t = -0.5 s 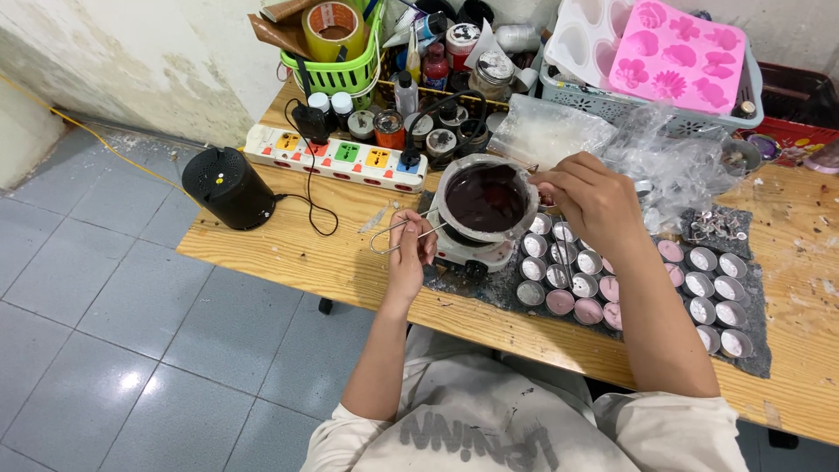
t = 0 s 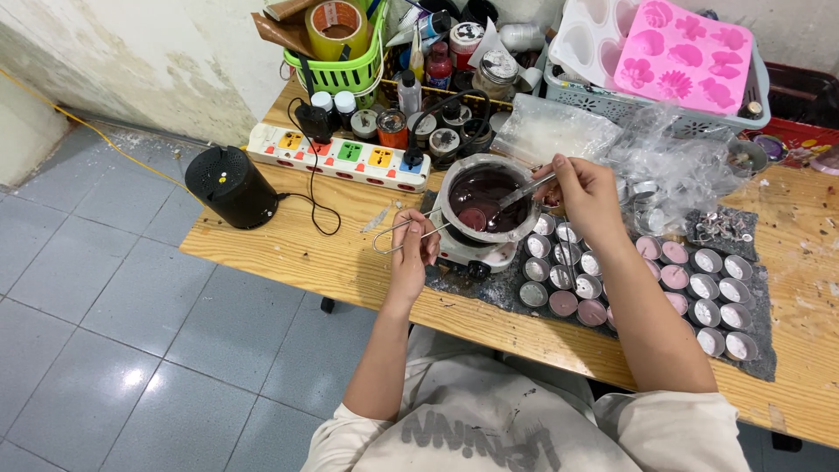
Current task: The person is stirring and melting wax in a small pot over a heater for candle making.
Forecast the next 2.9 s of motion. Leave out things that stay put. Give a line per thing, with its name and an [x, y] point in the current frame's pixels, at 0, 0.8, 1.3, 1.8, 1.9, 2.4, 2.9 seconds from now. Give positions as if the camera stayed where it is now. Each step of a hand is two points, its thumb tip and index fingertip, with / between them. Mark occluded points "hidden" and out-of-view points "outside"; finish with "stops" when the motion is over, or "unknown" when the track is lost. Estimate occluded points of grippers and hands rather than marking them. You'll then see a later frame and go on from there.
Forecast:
metal spoon: [519, 195] [515, 198] [513, 192] [521, 197] [526, 197] [551, 187] [512, 199]
left hand: [416, 221]/[425, 221] [417, 221]/[425, 221] [405, 220]/[379, 202] [443, 242]/[416, 200] [444, 242]/[420, 207] [435, 239]/[427, 209] [436, 238]/[426, 210]
right hand: [557, 158]/[537, 177] [542, 193]/[536, 194] [533, 197]/[530, 194] [540, 211]/[539, 203] [545, 212]/[543, 205] [551, 201]/[552, 195] [528, 214]/[526, 206]

